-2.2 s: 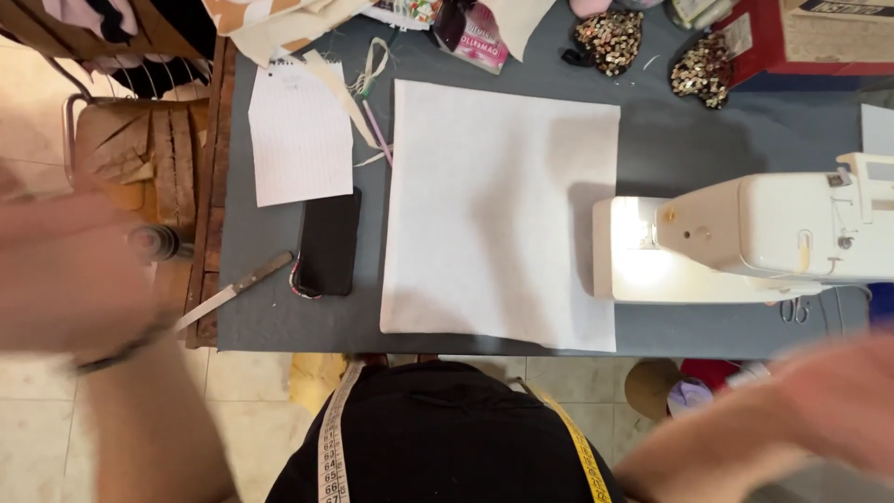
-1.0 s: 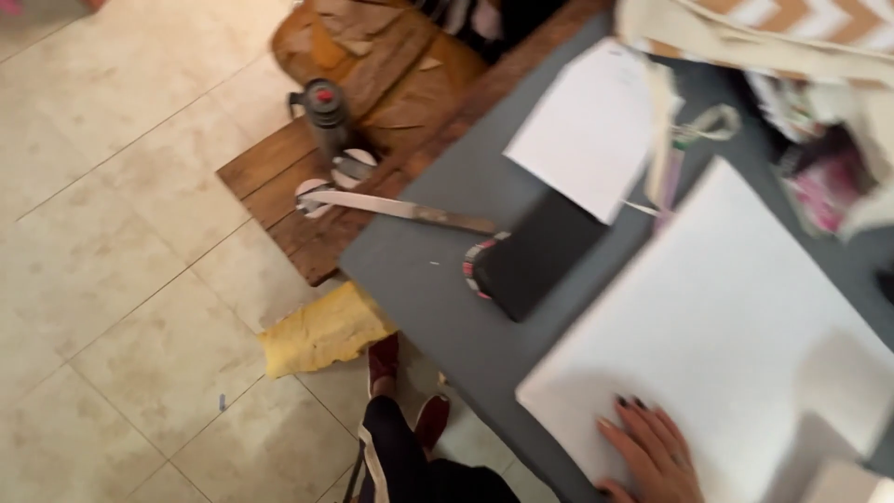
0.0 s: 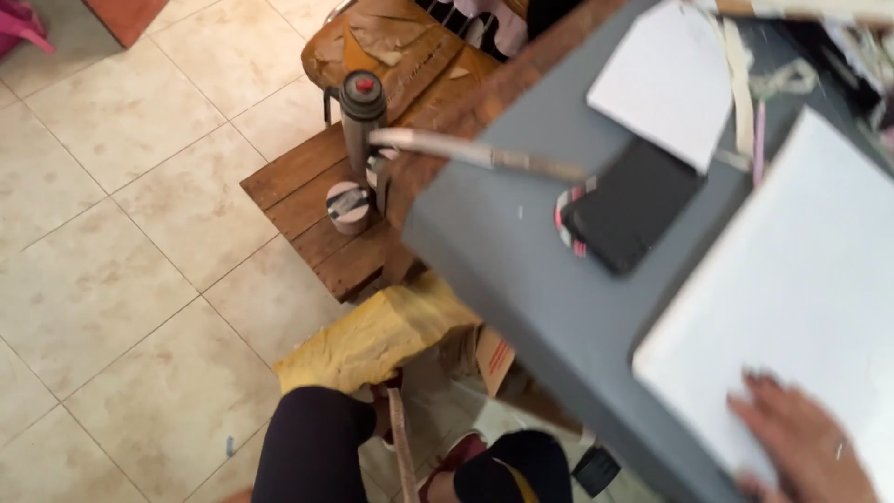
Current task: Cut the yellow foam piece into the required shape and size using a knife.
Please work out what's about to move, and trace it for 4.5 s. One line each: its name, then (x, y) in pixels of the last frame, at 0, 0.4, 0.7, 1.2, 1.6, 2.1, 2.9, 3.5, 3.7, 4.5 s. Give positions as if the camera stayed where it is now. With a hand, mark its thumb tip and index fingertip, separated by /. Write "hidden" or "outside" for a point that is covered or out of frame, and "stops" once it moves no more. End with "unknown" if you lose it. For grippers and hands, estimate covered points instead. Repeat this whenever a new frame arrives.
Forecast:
yellow foam block: (374, 340) (374, 340) (374, 340) (374, 340) (343, 331) (329, 329) (335, 288) (354, 303) (355, 406) (355, 406)
light gray patterned cloth: hidden hidden hidden hidden hidden hidden hidden (445, 294) (445, 438) outside
left hand: outside/(281, 493) (256, 441)/(260, 421) outside outside (377, 340)/(377, 306) (386, 331)/(394, 328) (311, 339)/(309, 314) (360, 353)/(343, 306) (420, 411)/(423, 376) outside/(437, 500)
right hand: (738, 472)/(739, 401) outside outside outside (457, 424)/(449, 410) (567, 310)/(538, 268) (461, 224)/(471, 205) (473, 332)/(492, 312) (481, 438)/(498, 389) (522, 476)/(530, 441)

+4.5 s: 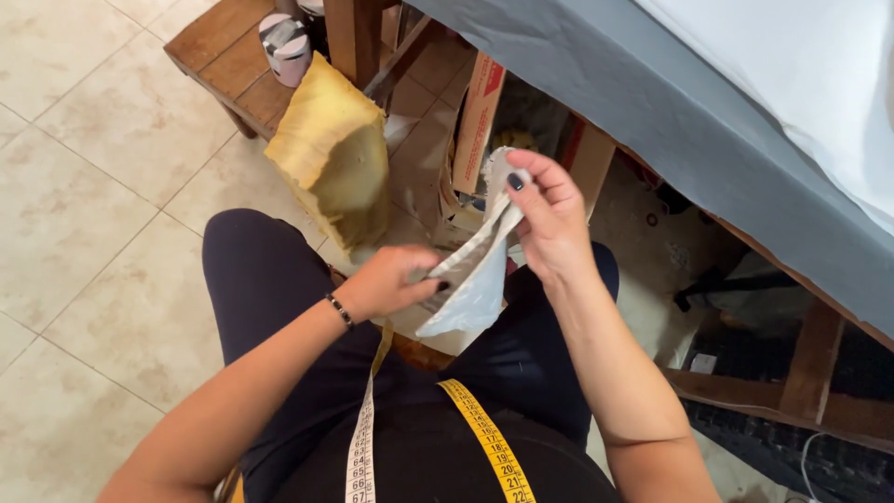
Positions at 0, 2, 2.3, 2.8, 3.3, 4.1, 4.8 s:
yellow foam block: (331, 154) (331, 154) (331, 154) (331, 154) (331, 154) (331, 154) (350, 131)
light gray patterned cloth: (475, 265) (205, 258) (304, 328) (301, 318) (333, 303) (301, 320) (304, 322)
left hand: (440, 286)/(443, 274) outside/(148, 483) outside (329, 357)/(323, 322) (244, 412)/(284, 394) (392, 299)/(390, 285) (405, 204)/(381, 169)
right hand: (511, 179)/(513, 152) (483, 281)/(464, 275) (466, 358)/(444, 362) (450, 343)/(450, 351) (516, 293)/(476, 284) (477, 262)/(459, 238) outside

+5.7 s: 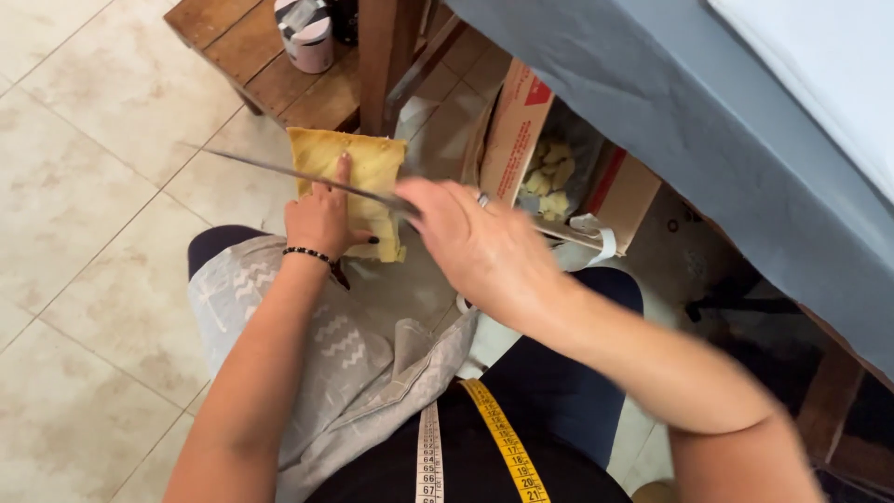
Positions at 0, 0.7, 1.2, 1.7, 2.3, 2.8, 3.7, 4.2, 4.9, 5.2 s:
yellow foam block: (352, 189) (383, 226) (447, 230) (401, 222) (365, 234) (363, 233) (378, 225) (387, 219) (401, 231) (394, 224)
wooden-handled knife: (328, 182) (445, 296) (454, 253) (473, 230) (441, 212) (425, 199) (423, 200) (417, 210) (430, 229) (431, 249)
left hand: (372, 241)/(342, 158) (384, 199)/(351, 151) (407, 200)/(393, 174) (415, 263)/(403, 167) (427, 250)/(403, 173) (427, 251)/(406, 183) (412, 234)/(405, 182) (411, 237)/(400, 182) (416, 247)/(398, 189) (409, 244)/(383, 182)
right hand: (414, 220)/(413, 212) (447, 338)/(445, 324) (450, 289)/(461, 265) (488, 283)/(491, 237) (461, 255)/(451, 219) (453, 241)/(436, 209) (444, 230)/(428, 199) (440, 232)/(425, 206) (447, 257)/(432, 229) (457, 286)/(439, 259)

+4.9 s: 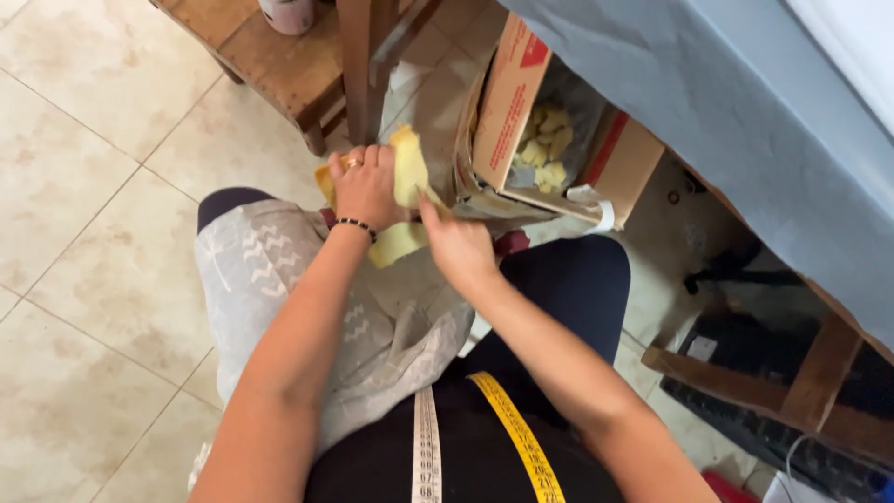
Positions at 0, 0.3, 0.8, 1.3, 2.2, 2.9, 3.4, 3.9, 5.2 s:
yellow foam block: (386, 196) (374, 190) (387, 186) (384, 173) (399, 195) (372, 184) (440, 199) (472, 219) (449, 223)
wooden-handled knife: (422, 196) (423, 217) (423, 207) (419, 199) (509, 240) (416, 171) (510, 172) (605, 241) (527, 218)
left hand: (409, 215)/(388, 153) (401, 212)/(372, 147) (407, 210)/(381, 147) (397, 202)/(376, 138) (392, 214)/(423, 158) (391, 244)/(381, 229) (413, 162)/(418, 165) (430, 207)/(428, 219) (421, 196)/(413, 232)
right hand: (440, 225)/(424, 196) (451, 255)/(431, 227) (451, 248)/(432, 223) (443, 234)/(429, 215) (532, 282)/(526, 258) (439, 204)/(439, 190) (516, 205)/(518, 191) (557, 262)/(593, 215) (557, 300)/(560, 237)

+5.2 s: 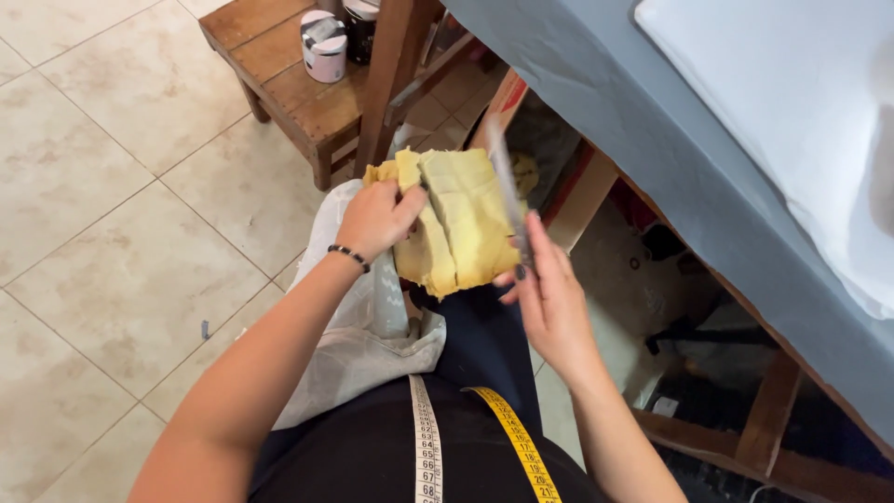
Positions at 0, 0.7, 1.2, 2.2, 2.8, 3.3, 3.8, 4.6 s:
yellow foam block: (447, 221) (451, 226) (452, 229) (449, 234) (469, 210) (465, 205) stops
wooden-handled knife: (511, 200) (427, 222) (421, 217) (445, 301) (470, 262) (457, 267) (444, 261) (488, 311)
left hand: (427, 194)/(416, 227) (413, 214)/(421, 238) (410, 225)/(411, 249) (462, 263)/(407, 261) (447, 237)/(444, 249) (424, 227)/(426, 237) (409, 243)/(409, 254) (423, 216)/(425, 177)
right hand: (531, 266)/(536, 215) (456, 250)/(437, 224) (432, 251)/(423, 223) (463, 347)/(446, 316) (490, 322)/(482, 290) (472, 311)/(466, 284) (455, 301)/(448, 270) (508, 376)/(504, 339)

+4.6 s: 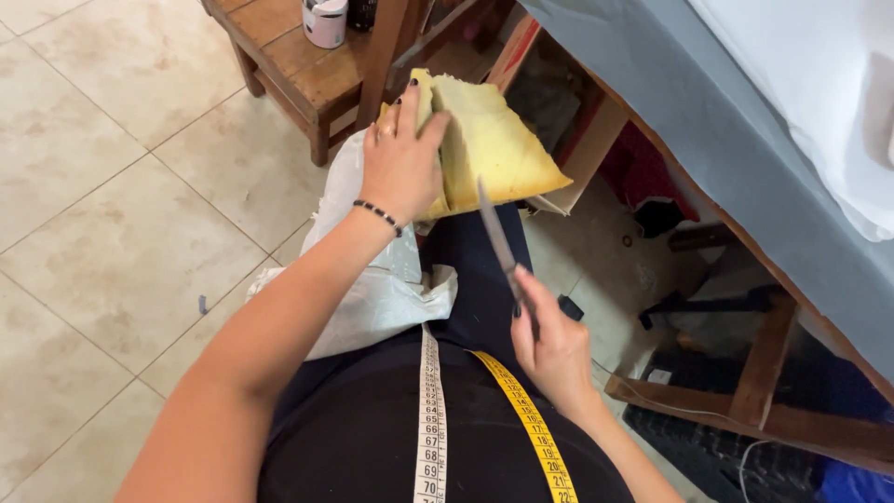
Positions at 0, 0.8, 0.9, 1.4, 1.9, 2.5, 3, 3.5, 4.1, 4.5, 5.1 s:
yellow foam block: (472, 148) (457, 169) (454, 174) (468, 194) (466, 187) (457, 193) (451, 191) (453, 200) (454, 162) (444, 150) (438, 148)
wooden-handled knife: (500, 249) (498, 153) (495, 163) (493, 158) (470, 215) (427, 186) (431, 215) (473, 285) (568, 128) (512, 173) (430, 175)
left hand: (431, 165)/(432, 125) (445, 195)/(427, 182) (441, 192)/(422, 185) (457, 188)/(445, 187) (424, 179)/(419, 193) (416, 186)/(414, 206) (398, 187)/(388, 207) (400, 180)/(403, 158) (446, 208)/(443, 207) (431, 183)/(428, 186) (421, 201)/(417, 208)
right hand: (522, 311)/(517, 274) (495, 208)/(524, 176) (489, 217)/(516, 185) (501, 201)/(516, 168) (490, 265)/(485, 210) (452, 226)/(437, 195) (456, 259)/(441, 226) (515, 344)/(502, 309) (487, 194)/(554, 157) (515, 229)/(526, 192) (448, 229)/(440, 199)

